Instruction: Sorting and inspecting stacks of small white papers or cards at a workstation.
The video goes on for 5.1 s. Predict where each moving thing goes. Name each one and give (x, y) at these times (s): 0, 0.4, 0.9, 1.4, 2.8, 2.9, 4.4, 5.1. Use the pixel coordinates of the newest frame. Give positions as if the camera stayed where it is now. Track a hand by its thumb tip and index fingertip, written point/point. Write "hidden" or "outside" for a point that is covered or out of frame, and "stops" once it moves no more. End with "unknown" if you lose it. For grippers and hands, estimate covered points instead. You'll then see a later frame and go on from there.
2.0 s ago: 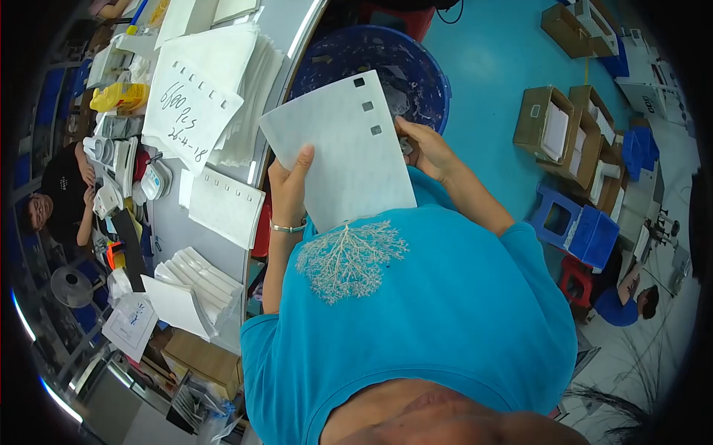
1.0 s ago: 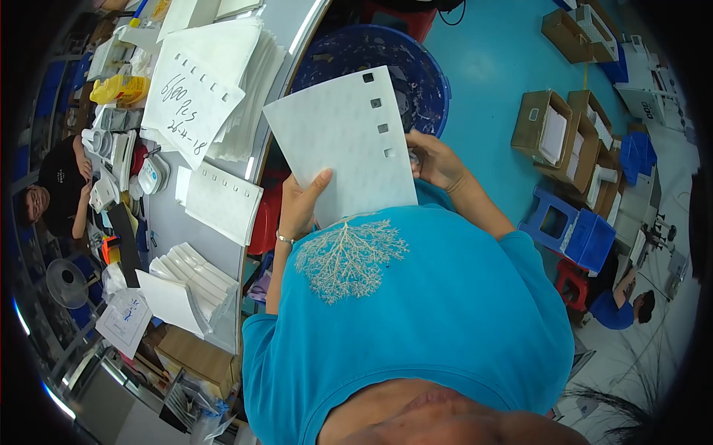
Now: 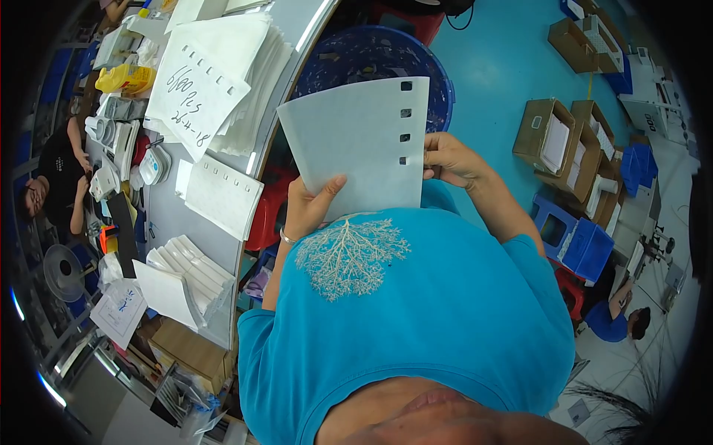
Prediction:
white sheet with square cutouts: (359, 148) (343, 142) (338, 145) (350, 143) (339, 145) (340, 144) (345, 134) (263, 190)
left hand: (342, 178)/(340, 173) (331, 173)/(330, 166) (327, 175)/(323, 166) (344, 180)/(335, 171) (333, 174)/(323, 162) (334, 174)/(323, 161) (338, 168)/(329, 155) (277, 226)/(265, 220)
right hand: (411, 154)/(401, 154) (397, 129)/(387, 132) (402, 112)/(394, 104) (394, 168)/(390, 156) (414, 154)/(410, 162) (416, 145)/(413, 150) (419, 156)/(405, 171) (365, 143)/(362, 143)

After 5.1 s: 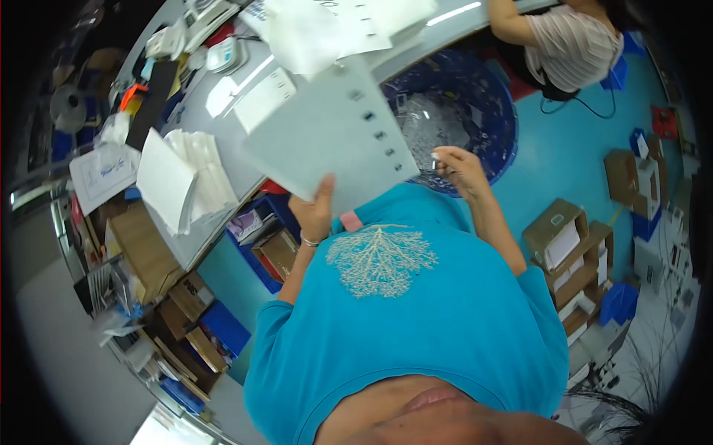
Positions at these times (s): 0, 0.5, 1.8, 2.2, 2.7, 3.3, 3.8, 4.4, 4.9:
white sheet with square cutouts: (333, 138) (279, 118) stops
white sheet with square cutouts: (165, 180) (165, 180) (144, 180) (340, 129) (422, 154) (455, 158) (454, 147) stops
left hand: (334, 177)/(324, 165) (255, 161)/(233, 154) (165, 193)/(159, 182) (352, 206)/(362, 183) (397, 161)/(397, 151) (436, 154)/(426, 149) (428, 143)/(425, 142) (432, 140)/(426, 137) (430, 147)/(424, 144)
right hand: (439, 154)/(434, 152) (474, 126)/(467, 118) (402, 137)/(404, 138) (369, 108)/(362, 99) (495, 99)/(457, 85) (510, 128)/(500, 121) (519, 123)/(509, 111) (496, 128)/(486, 124) (495, 140)/(487, 143)

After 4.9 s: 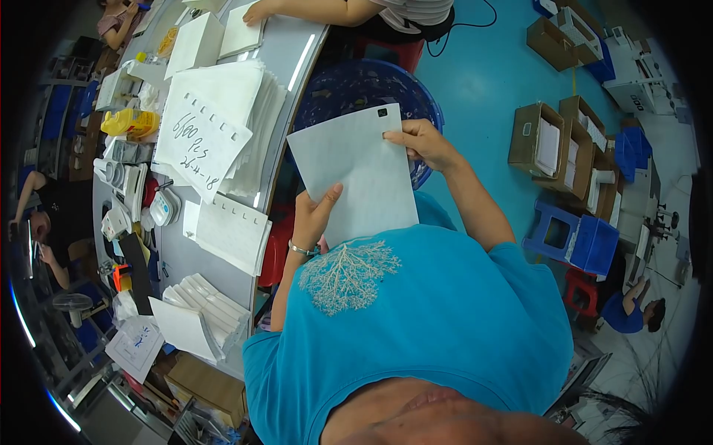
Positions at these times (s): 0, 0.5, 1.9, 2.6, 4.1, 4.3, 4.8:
white sheet with square cutouts: (358, 175) (355, 176) (348, 175) (352, 184) (316, 169) (320, 168) (316, 188)
left hand: (339, 186)/(338, 183) (336, 186)/(335, 180) (333, 189)/(329, 181) (334, 196)/(333, 189) (304, 187)/(298, 178) (310, 188)/(305, 181) (308, 208)/(302, 202)
right hand: (389, 134)/(387, 141) (396, 134)/(387, 140) (392, 155)/(384, 163) (390, 162)/(387, 161) (392, 151)/(384, 143) (387, 180)/(382, 174) (381, 190)/(373, 185)

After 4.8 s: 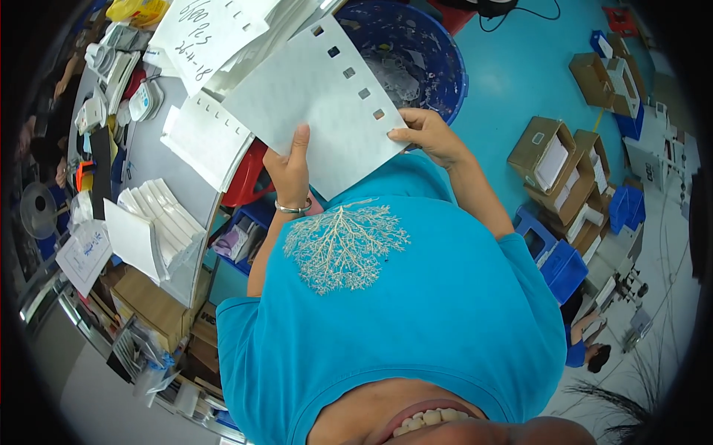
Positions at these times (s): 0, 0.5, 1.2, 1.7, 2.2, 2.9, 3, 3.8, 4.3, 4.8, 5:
white sheet with square cutouts: (319, 108) (283, 131) (208, 136) stops
white sheet with square cutouts: (131, 238) (131, 238) (131, 238) (124, 239) (121, 239) (233, 124) (271, 120) (369, 121) (390, 120) (379, 119) (379, 122)
left hand: (305, 125)/(299, 118) (259, 152)/(250, 144) (170, 213)/(152, 217) (154, 232)/(142, 236) (147, 234)/(139, 233) (269, 192)/(242, 163) (236, 171)/(195, 146) (346, 113)/(346, 107) (370, 121)/(363, 121) (353, 112)/(352, 109) (355, 115)/(352, 114)
right hand: (392, 132)/(383, 125) (361, 126)/(350, 127) (391, 88)/(383, 95) (350, 99)/(344, 102) (349, 106)/(343, 107) (270, 96)/(265, 87) (302, 104)/(294, 90) (438, 59)/(405, 57) (444, 70)/(435, 64) (453, 51)/(423, 49) (442, 58)/(423, 51)

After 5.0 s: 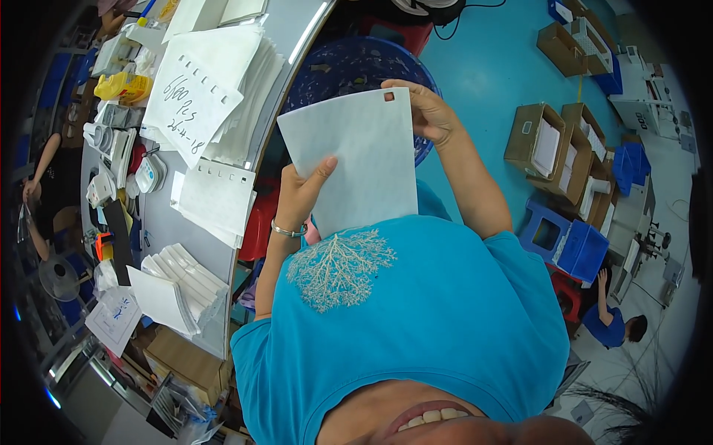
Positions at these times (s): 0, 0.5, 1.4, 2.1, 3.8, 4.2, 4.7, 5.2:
white sheet with square cutouts: (355, 161) (350, 158) (348, 156) (337, 154) (339, 152) (338, 150) (346, 151) (345, 152)
left hand: (333, 159)/(333, 158) (330, 156)/(331, 155) (331, 153)/(327, 152) (315, 154)/(315, 151) (310, 163)/(307, 153) (313, 155)/(310, 146) (320, 157)/(320, 151) (323, 155)/(321, 149)
right hand: (397, 86)/(379, 84) (384, 110)/(377, 112) (381, 134)/(379, 123) (391, 174)/(383, 166) (370, 166)/(357, 166) (368, 114)/(340, 122) (369, 135)/(351, 133) (380, 105)/(369, 106)

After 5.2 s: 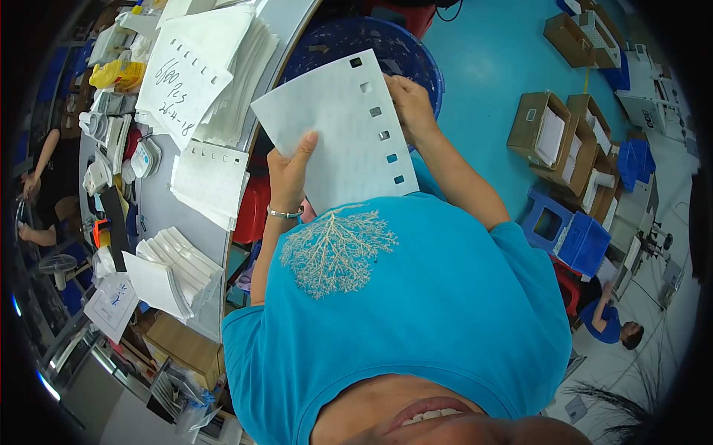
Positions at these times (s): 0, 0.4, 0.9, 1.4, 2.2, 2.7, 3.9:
white sheet with square cutouts: (340, 131) (349, 137) (210, 193) (204, 178) stops
left hand: (313, 134)/(312, 128) (319, 138)/(318, 131) (184, 212)/(178, 208) (180, 254)/(162, 258) (133, 272)/(130, 273) (130, 276)/(131, 274) (140, 274)/(136, 272)
right hand: (374, 83)/(363, 84) (363, 80)/(345, 84) (368, 57)/(373, 57) (367, 56)/(365, 52) (184, 295)/(166, 290) (193, 285)/(169, 280) (176, 279)/(158, 273)

